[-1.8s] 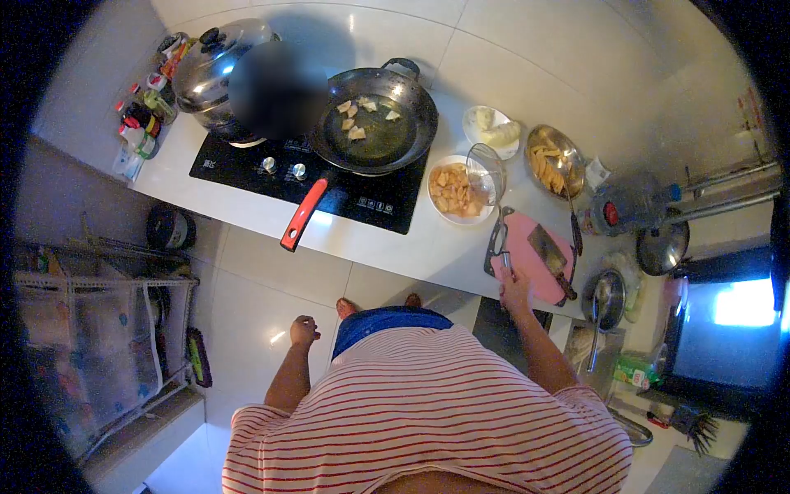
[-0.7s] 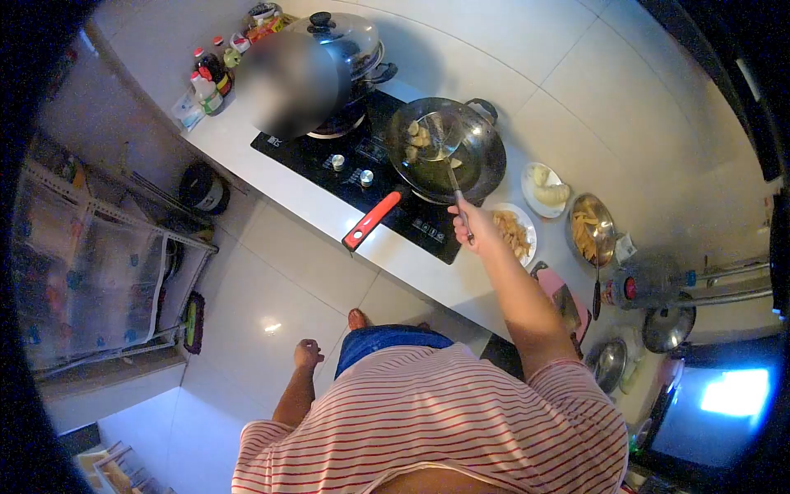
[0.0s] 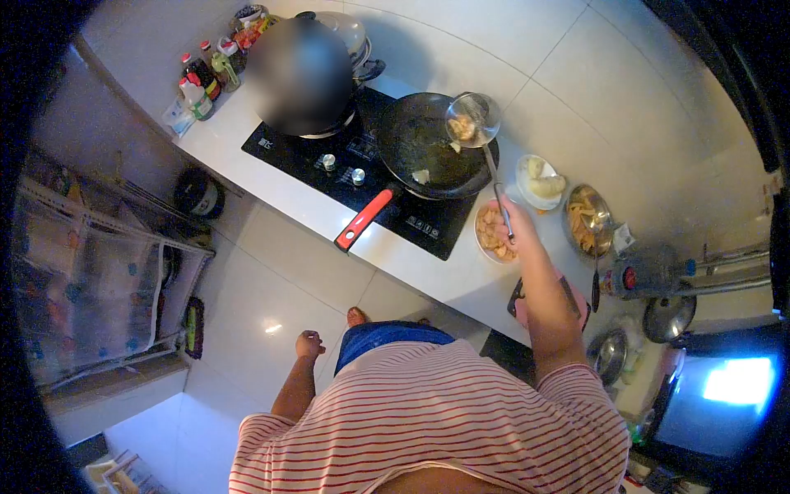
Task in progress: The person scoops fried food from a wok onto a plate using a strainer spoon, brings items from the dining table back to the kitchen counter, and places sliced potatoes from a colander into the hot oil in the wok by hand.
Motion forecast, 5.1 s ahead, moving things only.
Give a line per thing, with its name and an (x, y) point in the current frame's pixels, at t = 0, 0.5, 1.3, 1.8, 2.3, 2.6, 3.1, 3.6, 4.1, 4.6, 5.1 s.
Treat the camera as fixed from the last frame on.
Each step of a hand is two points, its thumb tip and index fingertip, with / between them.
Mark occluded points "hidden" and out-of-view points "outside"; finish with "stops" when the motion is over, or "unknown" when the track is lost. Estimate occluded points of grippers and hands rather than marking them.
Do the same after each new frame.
metal strainer spoon: (474, 125) (463, 133) (436, 143) (432, 160) (469, 153) (474, 141) (452, 155) (461, 148) (465, 145) stops
batch of fried food pieces: (463, 127) (450, 141) (421, 136) (424, 156) (467, 149) (474, 132) (447, 151) (450, 144) (455, 137) (457, 141) (465, 137)
right hand: (506, 196)/(493, 205) (504, 203)/(503, 217) (477, 213)/(459, 223) (474, 223)/(458, 232) (492, 213)/(477, 224) (490, 226)/(476, 239) (477, 232)/(462, 244) (482, 241)/(468, 253) (487, 240)/(471, 252) stops

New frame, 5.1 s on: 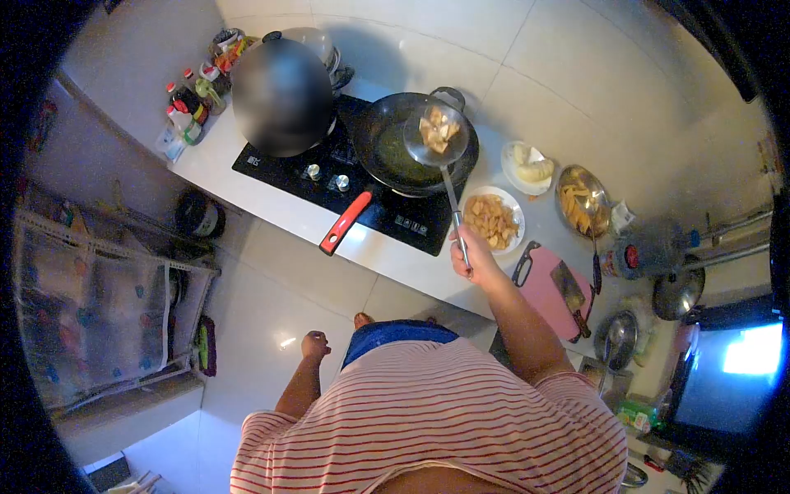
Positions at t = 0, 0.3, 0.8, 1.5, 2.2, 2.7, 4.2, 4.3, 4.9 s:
batch of fried food pieces: (437, 130) (432, 129) (431, 138) (435, 131) (438, 124) (431, 151) (436, 150) (437, 147) (439, 134)

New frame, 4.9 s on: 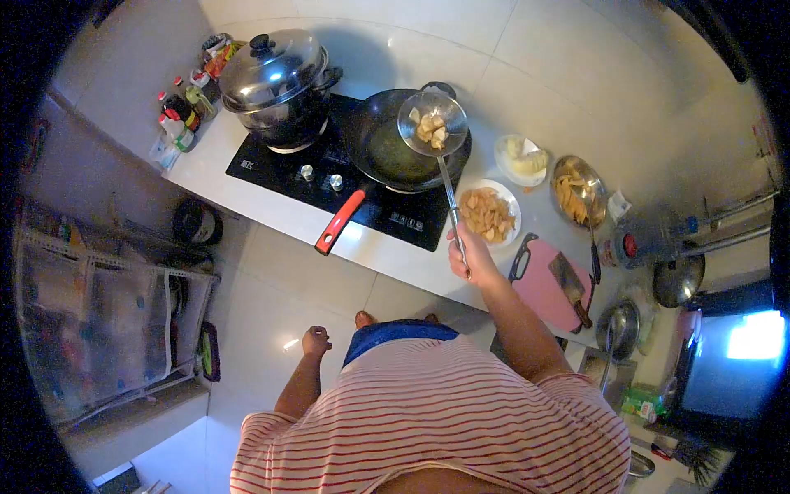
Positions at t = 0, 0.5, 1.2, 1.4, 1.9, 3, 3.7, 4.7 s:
metal strainer spoon: (433, 128) (435, 134) (434, 138) (431, 137) (437, 141) (531, 201) (518, 202) (497, 141)
batch of fried food pieces: (430, 128) (421, 135) (424, 136) (418, 138) (427, 138) (530, 207) (496, 220) hidden
left hand: (326, 331)/(325, 331) (325, 335)/(325, 334) (325, 335)/(325, 334) (325, 335)/(325, 334) (328, 336)/(325, 334) (338, 323)/(338, 323) (339, 323)/(339, 323) (331, 323)/(331, 323)
right hand: (462, 222)/(451, 238) (461, 216)/(450, 233) (459, 214)/(449, 231) (458, 213)/(449, 230) (461, 214)/(451, 232) (534, 287)/(530, 299) (529, 292)/(533, 295) (510, 257)/(508, 263)

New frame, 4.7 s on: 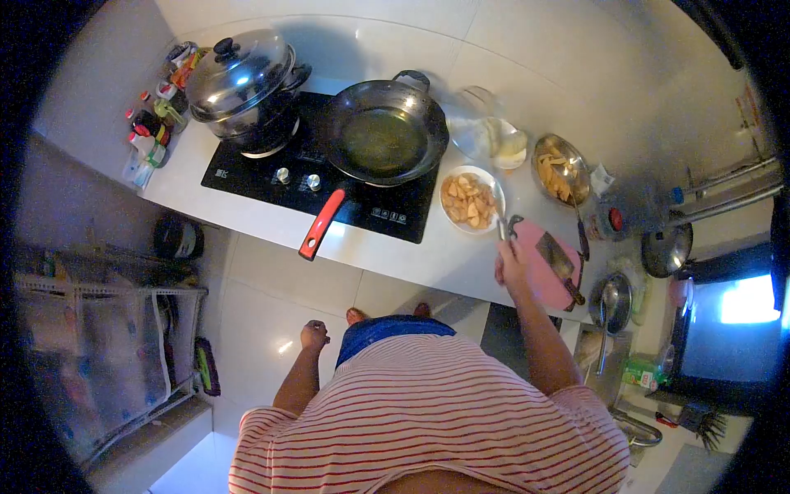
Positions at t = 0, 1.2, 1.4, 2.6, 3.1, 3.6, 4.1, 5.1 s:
metal strainer spoon: (476, 126) (382, 143) (382, 143) hidden hidden hidden hidden hidden
white plate of fried food: (472, 199) (469, 208) (462, 237) outside outside outside outside outside
left hand: (323, 325)/(324, 325) (380, 433)/(379, 432) (378, 446)/(377, 444) outside outside outside outside unknown
right hand: (499, 243)/(497, 250) (488, 225)/(486, 219) (489, 247)/(483, 241) outside outside outside outside outside

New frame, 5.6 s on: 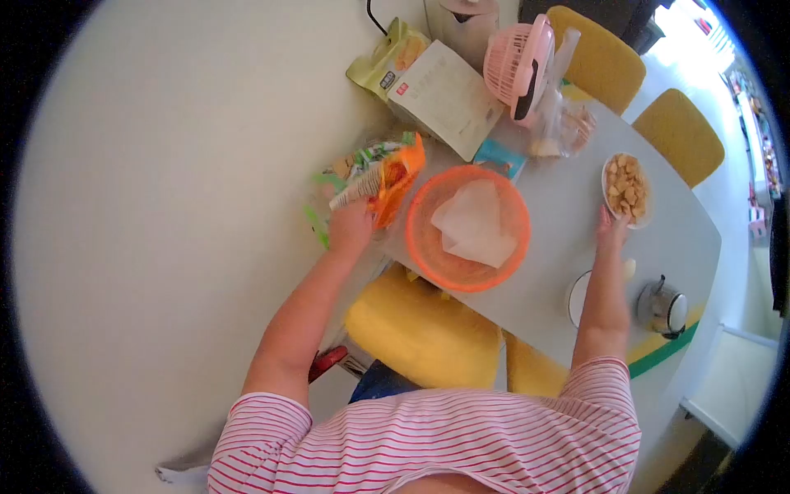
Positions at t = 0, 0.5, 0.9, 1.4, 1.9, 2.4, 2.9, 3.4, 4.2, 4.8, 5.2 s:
orange sausage package: (388, 180) (349, 276) (326, 324) (301, 276) (268, 280) (320, 236) (293, 219) (266, 193) (259, 278) (259, 254) (262, 194)
red sausage stick: hidden hidden hidden hidden (416, 266) (399, 208) (393, 220) stops
clear plastic bag of bread: (563, 126) (563, 126) (563, 126) (563, 126) (563, 126) (563, 126) (563, 126) (565, 123) (350, 170) (357, 170) (357, 170)
pink desk fan: (520, 68) (520, 68) (520, 68) (520, 68) (520, 68) (520, 68) (520, 68) (520, 68) (520, 68) (500, 71) (491, 53)
left hand: (370, 212)/(369, 202) (334, 281)/(344, 271) (333, 327)/(335, 294) (319, 286)/(341, 266) (307, 285)/(311, 281) (330, 239)/(323, 213) (318, 227)/(328, 222) (308, 271)/(314, 264) (305, 282)/(312, 275) (317, 285)/(319, 275) (310, 294)/(313, 284)
right hand: (620, 211)/(619, 209) (382, 280)/(380, 275) (377, 332)/(380, 326) (334, 308)/(332, 297) (389, 279)/(389, 288) (378, 181)/(396, 174) (423, 138)/(427, 134) (580, 114)/(580, 113) (309, 214)/(316, 192) (474, 61)/(479, 52) (471, 40)/(475, 37)

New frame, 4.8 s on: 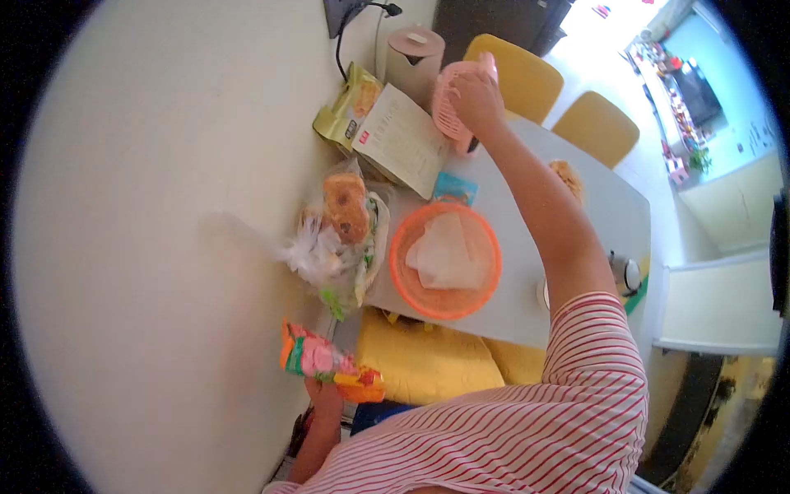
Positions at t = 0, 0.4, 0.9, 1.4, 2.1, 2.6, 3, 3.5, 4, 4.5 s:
orange sausage package: (328, 363) (315, 375) (310, 373) (310, 378) (309, 362) (318, 362) (322, 361) (333, 368) (329, 358) (430, 323)
pink desk fan: (464, 101) (467, 86) (467, 86) (467, 86) (467, 99) (476, 97) (486, 101) (476, 108) stops
orange plastic colander: (446, 261) (446, 261) (446, 261) (446, 261) (446, 261) (446, 261) (446, 261) (448, 265) (532, 374) outside
left hand: (331, 361)/(326, 350) (321, 373)/(315, 360) (297, 372)/(311, 358) (297, 375)/(311, 360) (302, 357)/(310, 346) (309, 356)/(316, 341) (314, 358)/(320, 344) (337, 365)/(334, 353) (327, 365)/(336, 362) (426, 314)/(435, 308)
right hand: (453, 95)/(456, 86) (428, 70)/(431, 66) (425, 86)/(428, 81) (427, 81)/(429, 75) (476, 75)/(486, 56) (479, 97)/(493, 89) (502, 118)/(515, 111) (481, 293)/(488, 279) (516, 429)/(526, 416) outside

